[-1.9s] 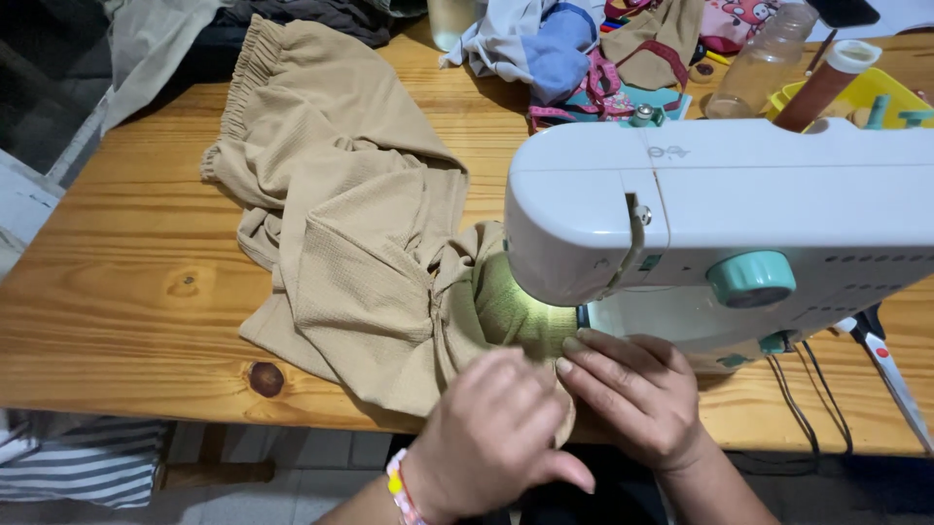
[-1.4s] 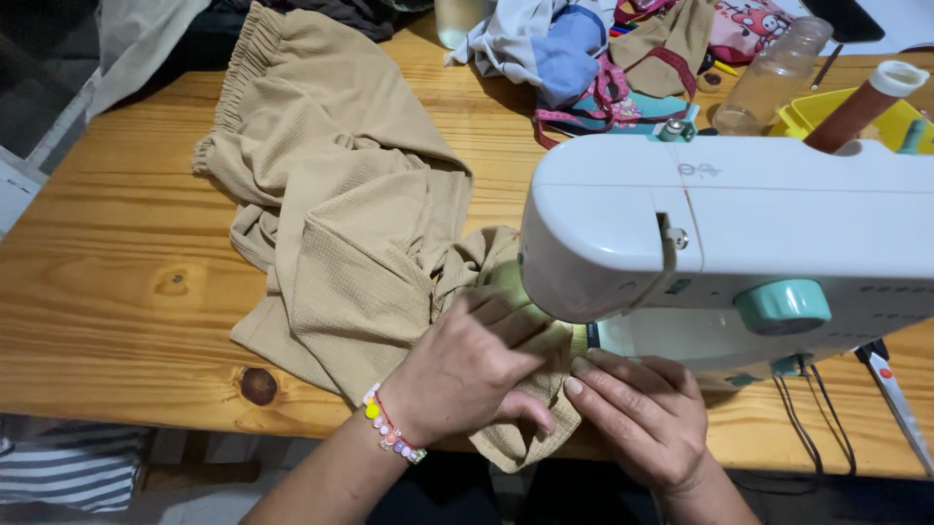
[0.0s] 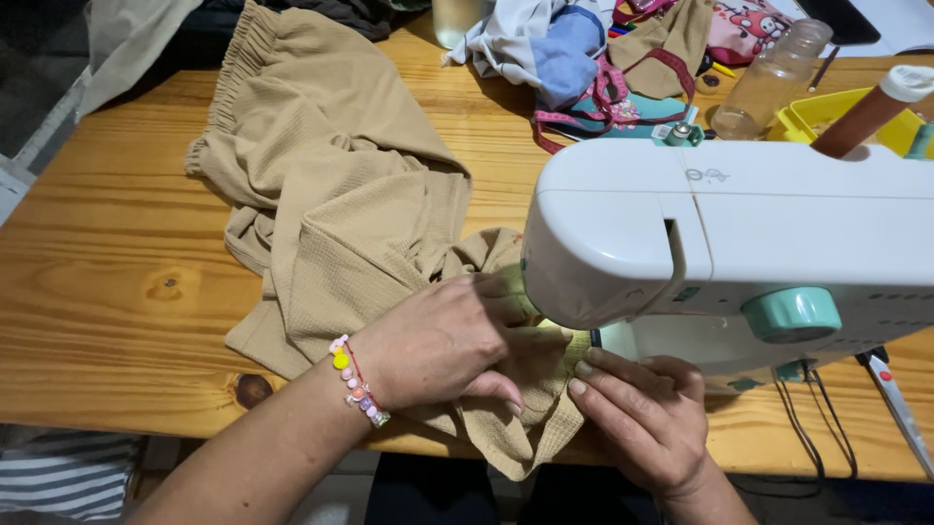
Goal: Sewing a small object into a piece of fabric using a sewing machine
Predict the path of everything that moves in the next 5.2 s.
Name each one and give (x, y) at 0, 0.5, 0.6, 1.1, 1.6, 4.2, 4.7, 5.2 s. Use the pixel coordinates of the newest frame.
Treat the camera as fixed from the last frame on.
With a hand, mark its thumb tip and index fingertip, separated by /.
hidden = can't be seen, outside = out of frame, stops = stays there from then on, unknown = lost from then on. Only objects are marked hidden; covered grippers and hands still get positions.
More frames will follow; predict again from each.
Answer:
left hand: (526, 417)/(502, 351) (526, 422)/(551, 318) (526, 408)/(543, 334) (572, 220)/(570, 235) (584, 228)/(575, 233) (564, 424)/(538, 373) (564, 425)/(572, 351) (566, 423)/(576, 351)
right hand: (594, 405)/(574, 385) (596, 400)/(577, 381) (597, 396)/(577, 380) (592, 401)/(574, 386) (595, 396)/(578, 384) outside unknown

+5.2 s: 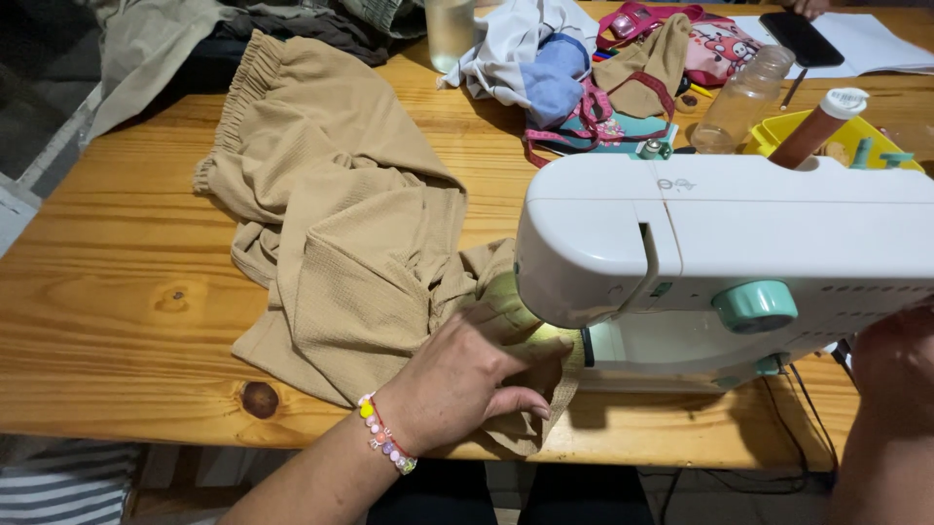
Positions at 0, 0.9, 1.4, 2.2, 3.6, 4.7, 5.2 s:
tan trousers with elastic waistband: (365, 246) (368, 249) (379, 248) (373, 247) (380, 255) (381, 267) (377, 264)
left hand: (553, 416)/(562, 349) (546, 421)/(565, 342) (549, 422)/(571, 343) (548, 419)/(564, 335) (548, 433)/(581, 342) (514, 445)/(525, 420) (526, 419)/(530, 386)

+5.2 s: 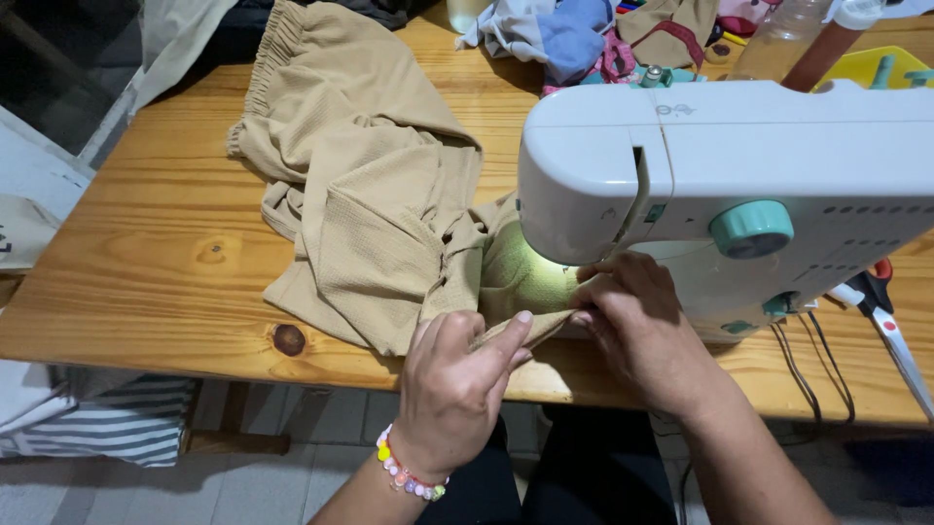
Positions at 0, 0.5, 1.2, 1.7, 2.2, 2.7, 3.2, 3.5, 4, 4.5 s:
left hand: (526, 350)/(528, 317) (555, 361)/(546, 350) (570, 355)/(555, 346) (585, 373)/(568, 361) (570, 370)/(565, 291) (545, 359)/(560, 278) (546, 357)/(562, 273) (547, 355)/(558, 274) (546, 357)/(556, 273) (542, 357)/(551, 269)
right hand: (574, 314)/(580, 305) (582, 320)/(568, 284) (585, 300)/(564, 288) (588, 365)/(564, 330) (573, 358)/(566, 338) (575, 355)/(563, 336) (574, 351)/(563, 330) stops

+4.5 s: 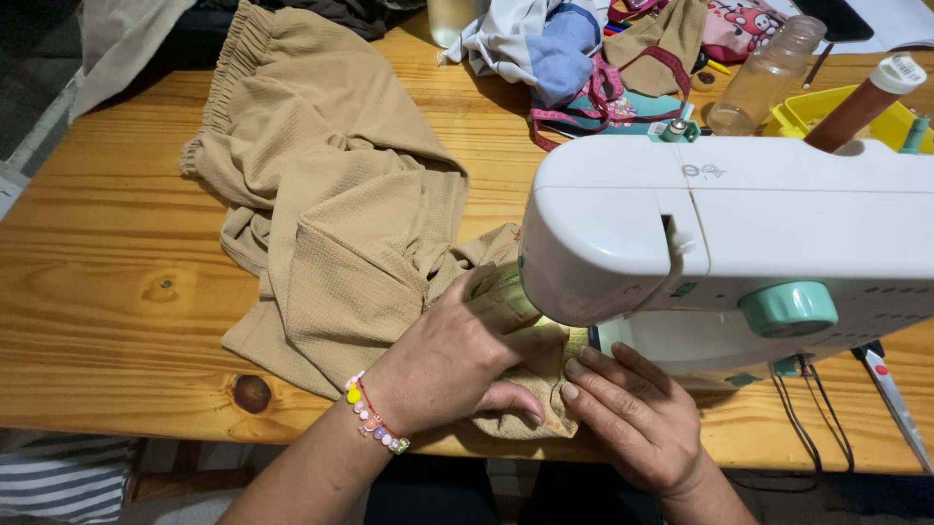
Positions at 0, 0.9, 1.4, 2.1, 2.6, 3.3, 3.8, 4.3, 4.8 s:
tan trousers with elastic waistband: (359, 236) (356, 237) (355, 242) (361, 238) (363, 238) (363, 237) (364, 238) (364, 254) (365, 259)
left hand: (549, 430)/(556, 327) (542, 427)/(548, 342) (539, 428)/(550, 337) (534, 433)/(568, 333) (534, 426)/(564, 325) (528, 415)/(569, 332) (527, 417)/(569, 307) (526, 403)/(507, 385) (549, 428)/(530, 420)
right hand: (580, 412)/(568, 389) (646, 286)/(644, 270) (648, 280)/(650, 291) (569, 405)/(568, 384) (572, 399)/(571, 383) (584, 392)/(572, 377) (582, 395)/(571, 377) (579, 386)/(570, 376) (607, 376)/(572, 370)

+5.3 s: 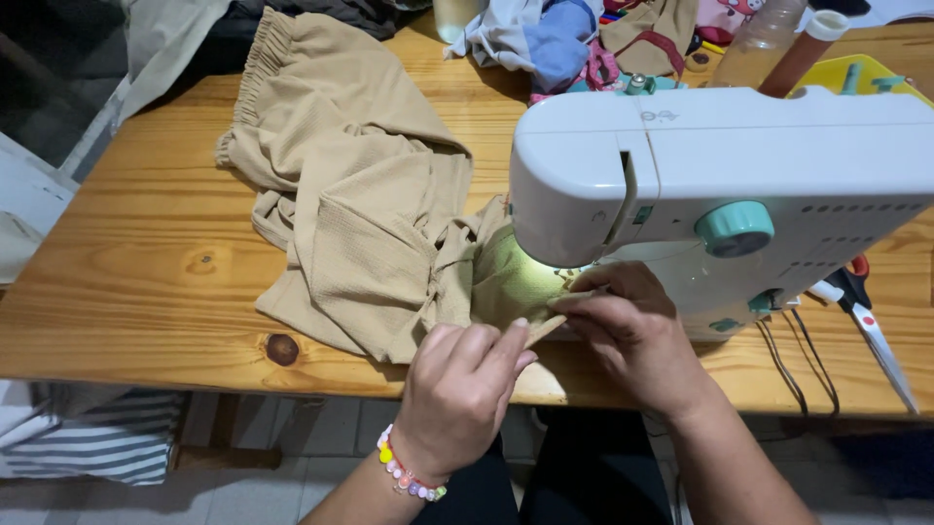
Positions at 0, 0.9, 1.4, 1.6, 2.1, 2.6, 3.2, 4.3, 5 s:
left hand: (533, 351)/(527, 325) (582, 372)/(571, 374) (568, 372)/(561, 294) (554, 365)/(564, 293) (537, 362)/(559, 276) (534, 364)/(559, 270) (529, 364)/(562, 265) (521, 362)/(562, 258) (516, 362)/(565, 268)
right hand: (573, 315)/(554, 305) (586, 363)/(569, 328) (569, 364)/(557, 339) (572, 362)/(558, 340) (568, 356)/(556, 336) (566, 348)/(557, 329) (567, 339)/(559, 324) (575, 337)/(560, 320) (579, 334)/(561, 318)

